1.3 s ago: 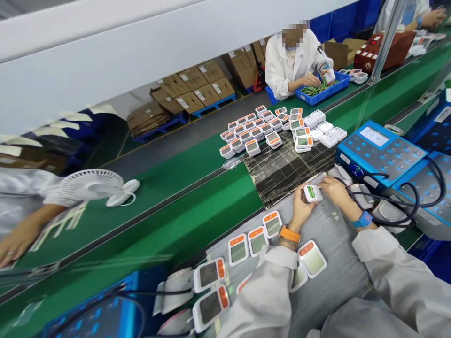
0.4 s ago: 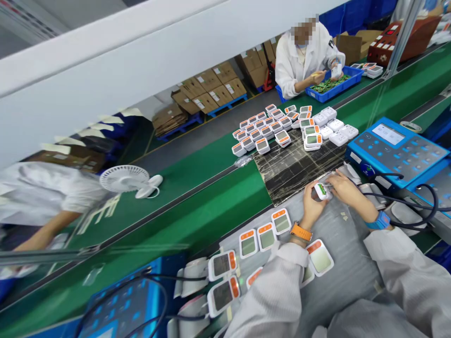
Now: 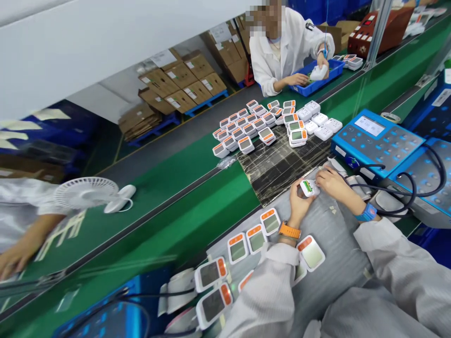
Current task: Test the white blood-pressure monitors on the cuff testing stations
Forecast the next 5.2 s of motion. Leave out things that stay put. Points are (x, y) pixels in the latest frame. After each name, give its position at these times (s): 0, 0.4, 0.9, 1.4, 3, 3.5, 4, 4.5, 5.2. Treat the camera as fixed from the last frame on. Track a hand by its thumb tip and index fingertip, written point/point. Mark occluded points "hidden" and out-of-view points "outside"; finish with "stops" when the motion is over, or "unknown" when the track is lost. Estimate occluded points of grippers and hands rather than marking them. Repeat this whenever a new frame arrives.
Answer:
white and orange blood-pressure monitor: (271, 222) (271, 222) (271, 222) (271, 218) (326, 206) (327, 206) (327, 205) stops
left hand: (316, 196)/(304, 180) (317, 195)/(304, 180) (318, 193)/(305, 177) (285, 210)/(268, 206) (333, 214)/(324, 195) stops
right hand: (318, 183)/(316, 186) (318, 184)/(317, 188) (316, 186)/(314, 191) (310, 182)/(316, 177) (333, 196)/(333, 200) (334, 196)/(332, 202) (338, 202)/(335, 204) (338, 203)/(336, 206) (347, 200)/(336, 193)

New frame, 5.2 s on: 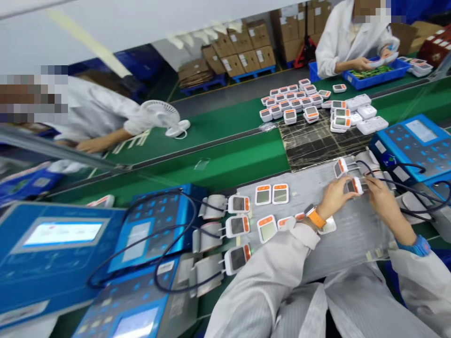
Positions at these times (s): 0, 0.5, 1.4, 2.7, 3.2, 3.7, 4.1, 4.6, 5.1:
white and orange blood-pressure monitor: (280, 193) (291, 190) (365, 211) (371, 217) (364, 210) (367, 212) (368, 212) (375, 212) (363, 215)
left hand: (348, 192)/(344, 178) (294, 199)/(291, 180) (367, 225)/(366, 202) (371, 232)/(372, 207) (368, 225)/(365, 202) (370, 226)/(367, 203) (370, 226)/(368, 203) (379, 224)/(375, 200) (343, 257)/(343, 252)
right hand: (369, 190)/(359, 181) (325, 199)/(320, 192) (376, 207)/(370, 208) (378, 212)/(374, 213) (374, 212)/(369, 215) (376, 213)/(369, 217) (374, 214)/(369, 218) (381, 214)/(374, 214) (390, 203)/(386, 198)

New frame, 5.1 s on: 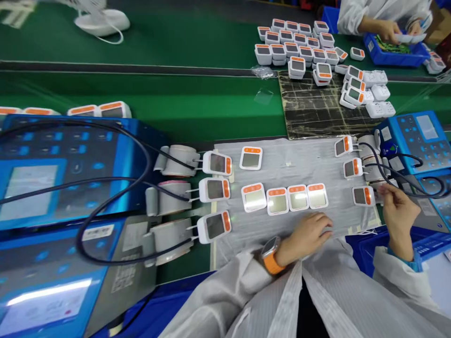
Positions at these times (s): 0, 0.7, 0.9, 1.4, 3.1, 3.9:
white and orange blood-pressure monitor: (217, 163) (217, 163) (219, 167) (217, 167) hidden (258, 184)
white and orange blood-pressure monitor: (214, 190) (214, 190) (214, 190) (214, 190) hidden (252, 191)
left hand: (333, 233)/(333, 228) (190, 226)/(190, 221) (181, 188)/(187, 178) (202, 178)/(215, 168) (216, 205)/(213, 187) (262, 202)/(258, 170)
right hand: (387, 191)/(380, 186) (260, 177)/(250, 169) (222, 178)/(217, 155) (220, 180)/(215, 159) unknown

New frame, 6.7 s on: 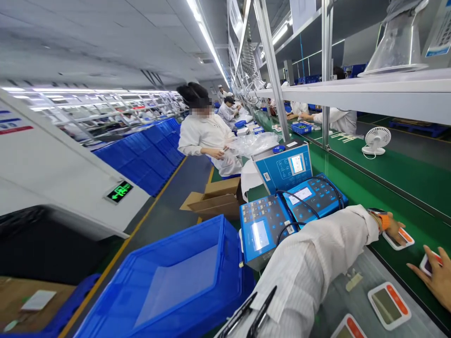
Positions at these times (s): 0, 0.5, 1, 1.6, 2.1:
white and orange blood-pressure monitor: hidden (419, 251) outside outside outside

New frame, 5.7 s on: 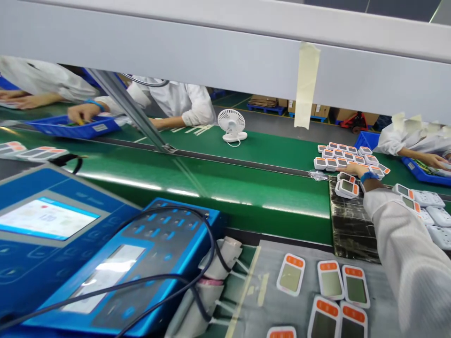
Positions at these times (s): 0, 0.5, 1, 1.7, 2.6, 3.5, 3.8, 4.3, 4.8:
white and orange blood-pressure monitor: (290, 274) (290, 274) (280, 272) (264, 270) (263, 273) (263, 275) (263, 276) stops
white and orange blood-pressure monitor: (281, 333) (281, 333) (281, 333) (281, 333) (281, 333) (281, 333) (281, 333) outside (255, 313)

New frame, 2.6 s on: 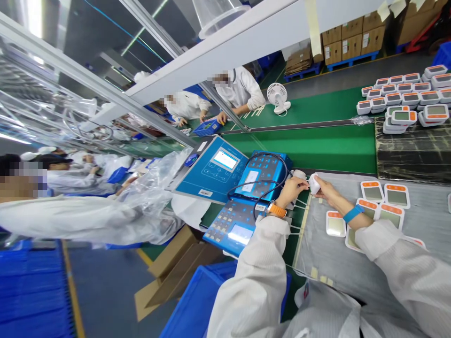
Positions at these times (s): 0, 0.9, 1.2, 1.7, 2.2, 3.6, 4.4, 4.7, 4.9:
white and orange blood-pressure monitor: (335, 223) (335, 223) (335, 223) (332, 219) (314, 204) stops
left hand: (307, 188)/(309, 187) (309, 190)/(310, 180) (313, 195)/(313, 176) (303, 198)/(306, 187) (305, 201)/(305, 200) (305, 206)/(306, 208) (304, 216)/(303, 193) (296, 229)/(301, 225) (296, 228)/(298, 229)

